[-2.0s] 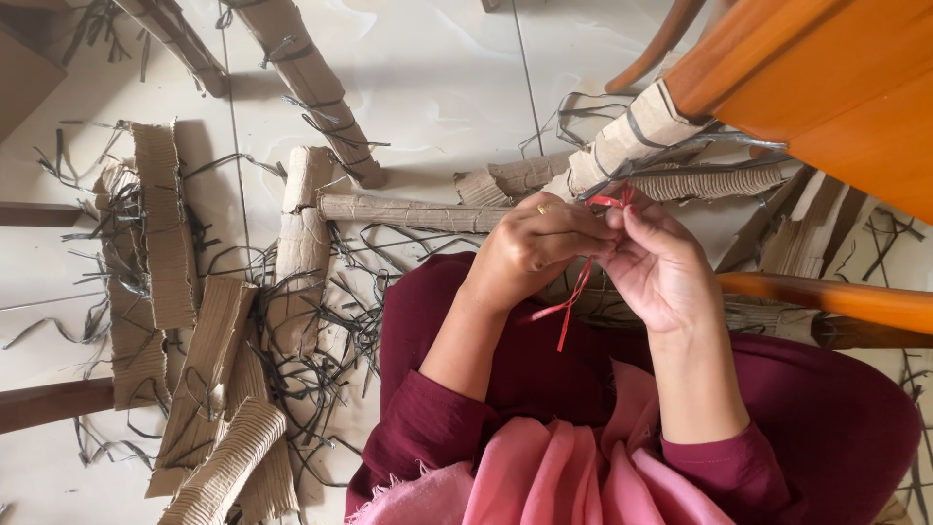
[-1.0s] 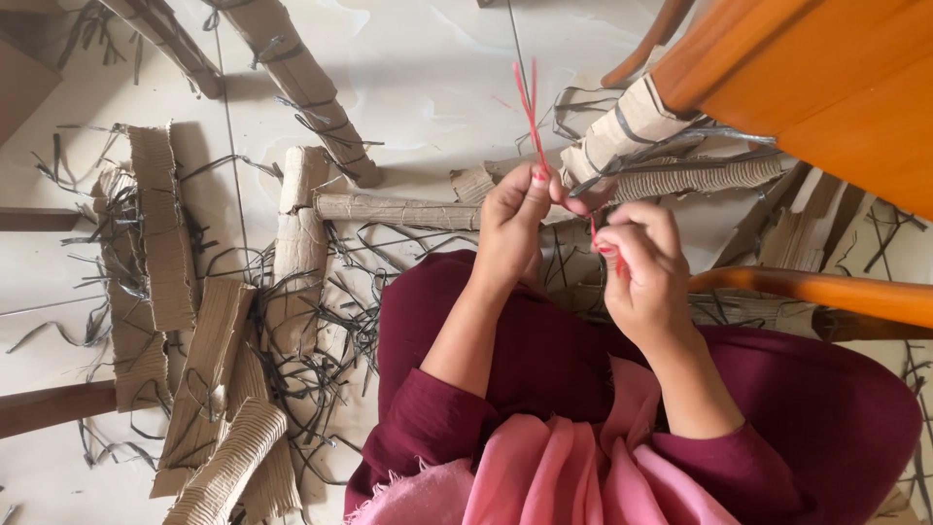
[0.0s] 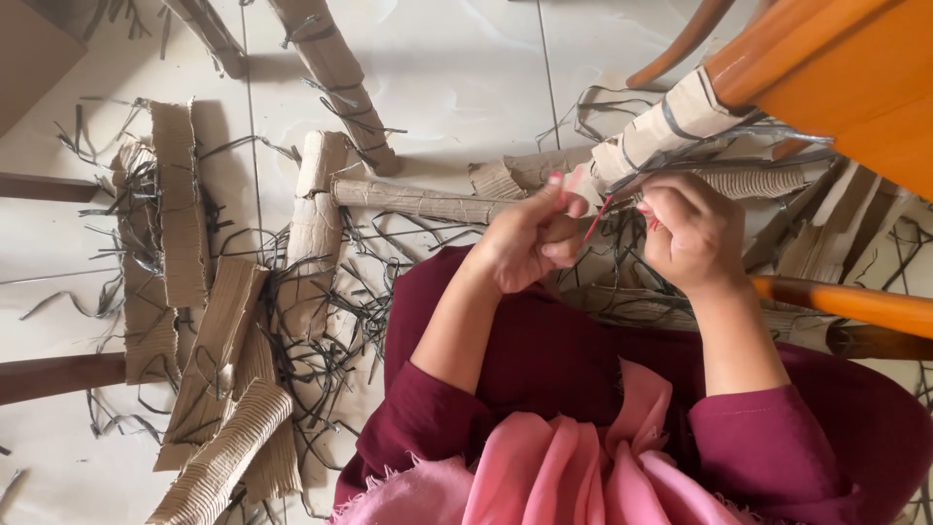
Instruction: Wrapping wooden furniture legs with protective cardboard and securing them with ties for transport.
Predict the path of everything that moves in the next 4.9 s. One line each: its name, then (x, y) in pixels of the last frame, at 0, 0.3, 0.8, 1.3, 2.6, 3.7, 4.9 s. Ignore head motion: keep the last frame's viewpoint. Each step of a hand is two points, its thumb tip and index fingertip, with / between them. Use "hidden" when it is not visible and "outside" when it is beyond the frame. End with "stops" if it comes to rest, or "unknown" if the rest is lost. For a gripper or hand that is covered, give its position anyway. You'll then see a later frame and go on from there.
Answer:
red plastic string: (598, 213) (625, 212) (603, 205) (627, 212) (611, 226) (640, 199) (619, 206)
left hand: (553, 169)/(577, 208) (636, 208)/(635, 205) (621, 204)/(627, 198) (637, 204)/(630, 189) (613, 214)/(620, 206) (624, 205)/(618, 203) (611, 218)/(608, 211)
right hand: (648, 191)/(645, 208) (656, 202)/(657, 222) (666, 215)/(666, 211) (587, 265)/(593, 261) (625, 193)/(636, 194) (634, 204)/(635, 202) (619, 216)/(641, 205)

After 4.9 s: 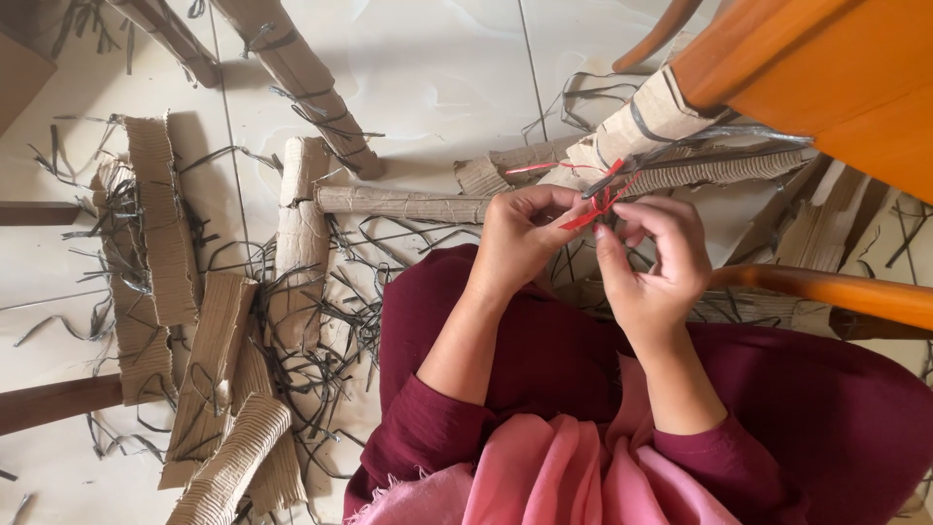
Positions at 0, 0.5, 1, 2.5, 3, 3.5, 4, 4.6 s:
red plastic string: (599, 201) (594, 203) (596, 202) (637, 198) (630, 206) stops
dark grey plastic tie: hidden hidden hidden hidden hidden hidden (760, 259) (664, 266)
left hand: (591, 213)/(589, 206) (585, 220)/(586, 208) (584, 228)/(585, 216) (557, 183)/(562, 177) (553, 223)/(543, 174) (542, 232)/(542, 211) (541, 219)/(543, 185) (606, 209)/(572, 176)
right hand: (597, 213)/(619, 201) (590, 214)/(607, 203) (607, 212)/(602, 216) (699, 204)/(693, 200) (675, 272)/(665, 258) (612, 264)/(614, 267) (674, 249)/(667, 230) (622, 261)/(649, 199)

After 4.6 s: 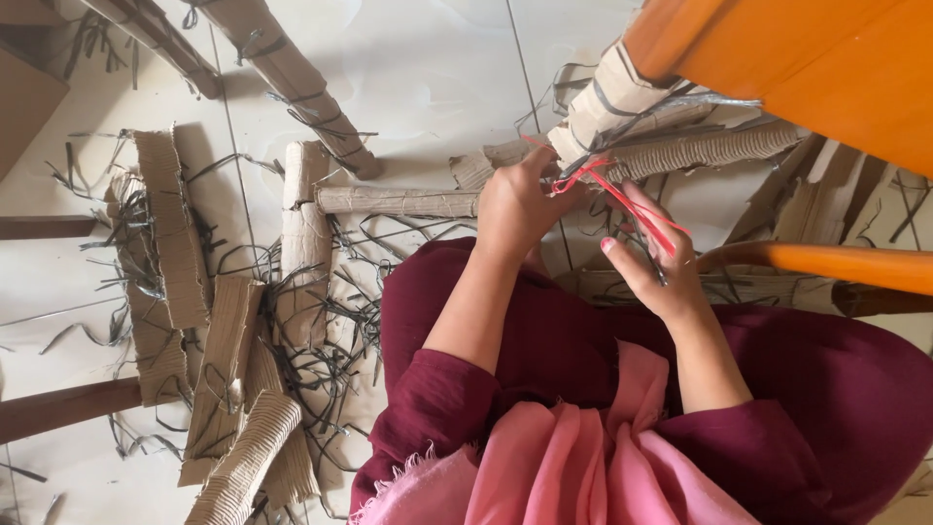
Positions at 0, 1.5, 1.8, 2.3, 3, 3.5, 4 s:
dark grey plastic tie: (646, 248) (615, 206) (611, 214) (593, 196) (582, 201) (602, 222) (595, 226)
left hand: (586, 194)/(553, 164) (589, 190)/(557, 168) (597, 192)/(559, 174) (551, 172)/(565, 144) (561, 194)/(559, 189) (593, 229)/(590, 224) (596, 216)/(595, 216)
right hand: (604, 245)/(628, 182) (626, 186)/(622, 171) (600, 185)/(589, 188) (589, 179)/(583, 194) (595, 182)/(587, 191) (606, 222)/(595, 233) (598, 245)/(593, 245)

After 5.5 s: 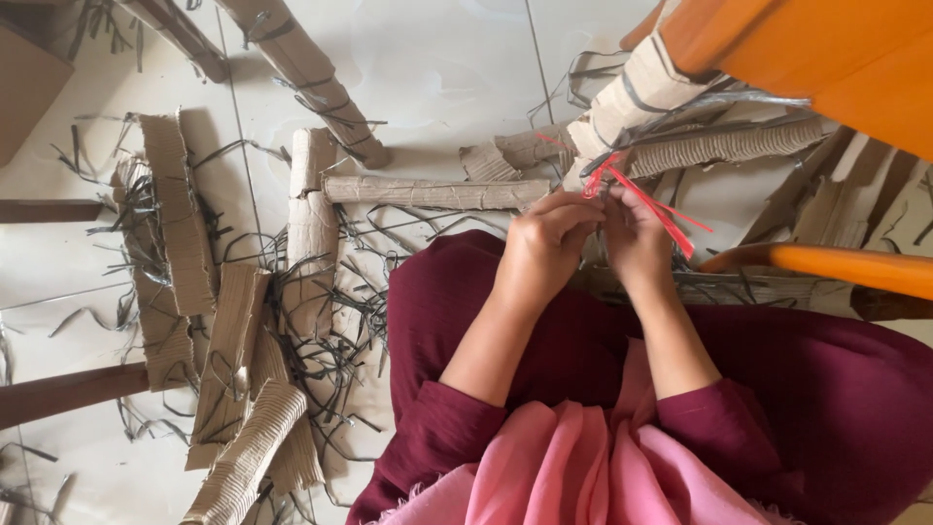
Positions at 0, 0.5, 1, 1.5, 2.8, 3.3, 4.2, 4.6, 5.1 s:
left hand: (595, 222)/(603, 220) (587, 228)/(597, 228) (593, 228)/(600, 230) (590, 228)/(599, 227) (583, 187)/(586, 190) (608, 192)/(604, 190) (612, 198)/(606, 192) (598, 206)/(600, 193) (596, 196)/(593, 191)
right hand: (602, 202)/(594, 192) (600, 213)/(593, 204) (598, 203)/(599, 215) (628, 209)/(605, 208) (623, 202)/(628, 179) (637, 221)/(636, 224) (629, 199)/(622, 197) (611, 197)/(614, 195) (617, 194)/(609, 202)

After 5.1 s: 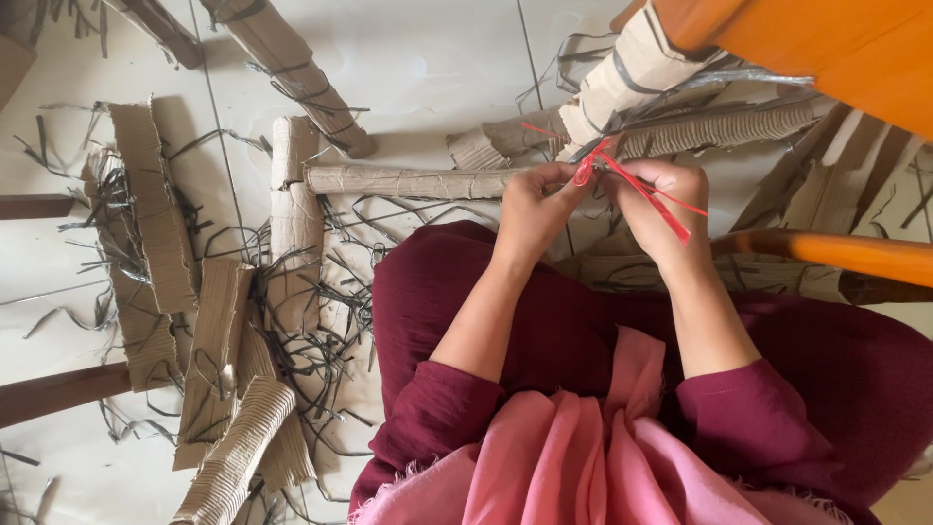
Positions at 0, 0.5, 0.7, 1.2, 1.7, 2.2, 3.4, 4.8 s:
left hand: (587, 181)/(584, 176) (586, 188)/(582, 185) (587, 186)/(578, 182) (591, 189)/(581, 184) (565, 171)/(564, 164) (568, 262)/(564, 243) (585, 319)/(569, 315) (565, 314)/(565, 300)
right hand: (608, 178)/(600, 186) (602, 171)/(617, 154) (604, 173)/(619, 152) (610, 174)/(617, 160) (649, 148)/(667, 164) (631, 311)/(639, 300) (578, 308)/(577, 303) (601, 231)/(617, 210)

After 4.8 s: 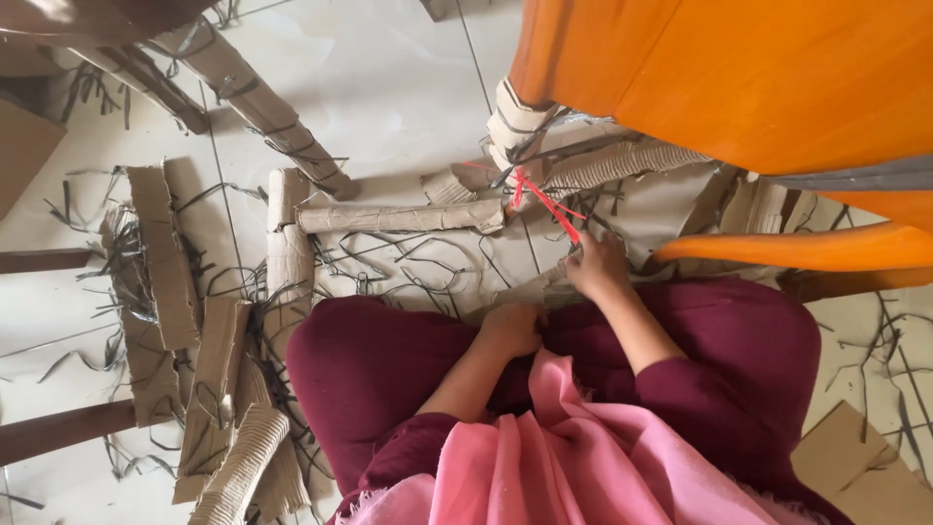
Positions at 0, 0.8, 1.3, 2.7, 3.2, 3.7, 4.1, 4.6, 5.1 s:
dark grey plastic tie: (574, 251) (530, 254) (526, 251) (531, 187) (530, 201) (528, 204) (530, 219) (533, 224) (526, 235)
left hand: (538, 337)/(538, 325) (522, 250)/(531, 257) (473, 228)/(486, 225) (497, 187)/(491, 172) (486, 182)/(499, 174) (514, 215)/(502, 197) (522, 223)/(518, 213) (525, 233)/(526, 230) (525, 224)/(535, 226)
right hand: (567, 261)/(581, 241) (552, 278)/(548, 260) (566, 260)/(559, 268) (574, 191)/(569, 184) (560, 194)/(558, 204) (542, 203)/(546, 202) (537, 229)/(537, 225) (536, 241)/(538, 239) (521, 248)/(523, 243)

